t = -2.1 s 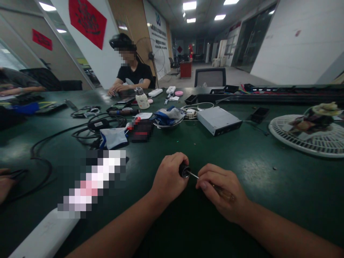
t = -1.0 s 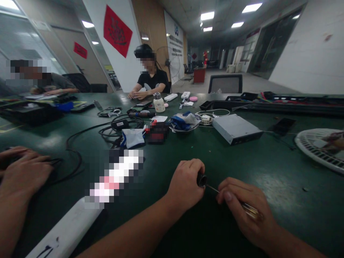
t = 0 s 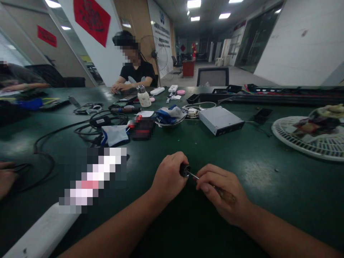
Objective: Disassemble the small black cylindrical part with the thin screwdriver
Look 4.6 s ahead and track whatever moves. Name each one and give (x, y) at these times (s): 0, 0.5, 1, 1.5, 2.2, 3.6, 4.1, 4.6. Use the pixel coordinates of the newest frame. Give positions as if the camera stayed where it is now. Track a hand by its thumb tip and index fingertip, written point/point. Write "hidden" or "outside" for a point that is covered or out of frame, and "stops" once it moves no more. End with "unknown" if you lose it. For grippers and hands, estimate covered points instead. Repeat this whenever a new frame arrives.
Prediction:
thin amber-handled screwdriver: (212, 186) (211, 189) (213, 187) (226, 172) (215, 166) (214, 178) (213, 190) (213, 192)
small round insert cap: hidden hidden (190, 173) (196, 174) (194, 171) (183, 171) (185, 170) (185, 173)
left hand: (186, 170)/(187, 168) (184, 171)/(187, 169) (184, 172)/(188, 170) (183, 171)/(187, 168) (187, 173)/(189, 170) (191, 167)/(188, 160) (191, 167)/(192, 163) (188, 167)/(194, 165)
right hand: (200, 186)/(197, 194) (200, 185)/(199, 195) (202, 181)/(202, 194) (217, 168)/(209, 176) (200, 175)/(206, 176) (225, 183)/(202, 182) (205, 188)/(195, 195) (206, 187)/(198, 195)

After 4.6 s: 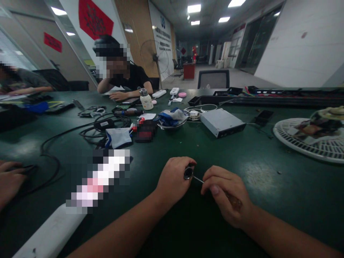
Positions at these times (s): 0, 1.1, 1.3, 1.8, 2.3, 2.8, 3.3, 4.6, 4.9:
black cylindrical housing: (188, 173) (188, 172) (189, 171) (189, 172) (187, 170) (188, 169) (189, 168) (193, 167) (192, 168)
thin amber-handled screwdriver: (217, 191) (214, 187) (216, 190) (213, 192) (214, 170) (202, 177) (217, 166) (225, 162) (226, 162)
small round insert cap: (188, 173) (188, 173) (189, 173) (197, 181) (206, 191) (204, 180) (202, 169) stops
left hand: (191, 168)/(197, 165) (189, 169)/(197, 165) (189, 169)/(198, 165) (185, 173)/(196, 167) (183, 172)/(191, 165) (186, 171)/(189, 164) (192, 171)/(192, 165) (199, 172)/(199, 165) (200, 173)/(198, 167)
right hand: (210, 187)/(202, 195) (206, 188)/(199, 194) (207, 188)/(202, 197) (203, 192)/(200, 199) (203, 173)/(200, 174) (203, 189)/(198, 189) (204, 173)/(213, 174) (206, 169)/(219, 170) (207, 169)/(220, 169)

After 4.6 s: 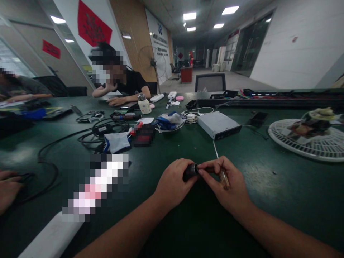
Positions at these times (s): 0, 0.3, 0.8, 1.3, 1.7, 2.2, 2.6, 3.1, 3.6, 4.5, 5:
black cylindrical housing: (190, 171) (190, 173) (190, 177) (189, 175) (182, 171) (185, 170) (184, 172) (185, 171) (186, 171) (184, 171) (183, 172)
thin amber-handled screwdriver: (220, 166) (221, 165) (218, 167) (212, 167) (213, 185) (213, 183) (212, 185) (214, 188) (215, 183) (212, 185) (211, 186)
small round insert cap: (196, 169) (197, 171) (197, 177) (192, 176) (187, 170) (189, 170) (188, 172) (190, 172) (190, 171) (187, 172) (187, 173)
left hand: (196, 176)/(196, 169) (197, 177)/(195, 171) (197, 180)/(197, 174) (192, 176)/(194, 172) (185, 171)/(188, 166) stops
right hand: (203, 173)/(215, 173) (204, 173)/(216, 173) (201, 176)/(212, 173) (201, 171)/(203, 172) (214, 180)/(200, 187) (207, 178)/(200, 189) (208, 179)/(201, 192) (208, 181)/(204, 195) (208, 179)/(202, 190) (205, 181)/(201, 192) (204, 182)/(202, 194)

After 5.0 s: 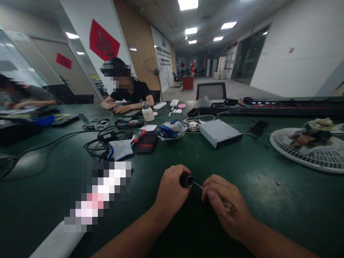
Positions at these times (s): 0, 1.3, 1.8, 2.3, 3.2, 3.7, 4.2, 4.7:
black cylindrical housing: (186, 180) (187, 180) (186, 180) (187, 179) (186, 178) (185, 177) (188, 180) (192, 187)
thin amber-handled screwdriver: (214, 196) (215, 196) (213, 200) (213, 200) (221, 187) (202, 189) (213, 175) (215, 173)
small round insert cap: (190, 181) (191, 181) (190, 181) (190, 181) (206, 197) (202, 188) (199, 182) (198, 186)
left hand: (187, 181)/(190, 176) (187, 180)/(191, 176) (186, 181)/(190, 176) (186, 181)/(191, 176) (187, 180)/(190, 174) (185, 179)/(190, 173) (190, 182)/(195, 176) (197, 188)/(203, 182)
right hand: (207, 191)/(205, 204) (207, 192)/(204, 203) (206, 199)/(201, 207) (204, 199)/(200, 207) (214, 187)/(207, 190) (206, 202)/(196, 196) (204, 188)/(204, 184) (203, 185)/(207, 184)

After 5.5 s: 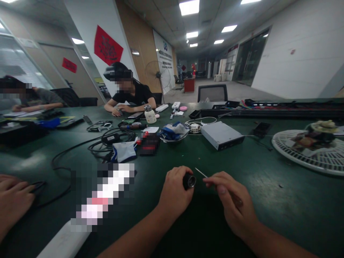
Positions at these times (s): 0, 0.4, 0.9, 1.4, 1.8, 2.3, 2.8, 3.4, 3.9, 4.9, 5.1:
thin amber-handled screwdriver: (218, 186) (214, 196) (218, 198) (217, 197) (219, 196) (219, 198) (218, 197) (217, 198) (216, 201) (216, 202) (214, 198)
right hand: (217, 186)/(205, 184) (210, 193)/(203, 202) (212, 192)/(206, 203) (212, 192)/(204, 203) (214, 188)/(209, 201) (213, 192)/(208, 205) (212, 192)/(208, 204) (209, 195)/(204, 203) (207, 198)/(203, 206) (208, 196)/(205, 208) (207, 196)/(203, 205)

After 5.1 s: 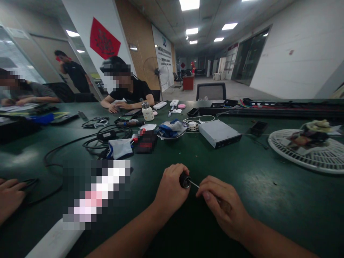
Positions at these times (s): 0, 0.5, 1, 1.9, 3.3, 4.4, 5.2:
thin amber-handled screwdriver: (210, 195) (210, 199) (211, 200) (209, 184) (214, 176) (217, 200) (216, 199)
small round insert cap: (187, 182) (188, 183) (189, 185) (198, 184) (192, 182) stops
left hand: (185, 183)/(189, 178) (185, 182)/(188, 178) (185, 183)/(188, 178) (189, 177)/(190, 173) (190, 182)/(191, 177) (189, 181)/(194, 177) (188, 183)/(195, 177)
right hand: (203, 194)/(199, 202) (202, 198)/(198, 206) (202, 195)/(199, 205) (200, 191)/(201, 189) (206, 180)/(201, 177) (208, 192)/(203, 206) (208, 194)/(202, 204)

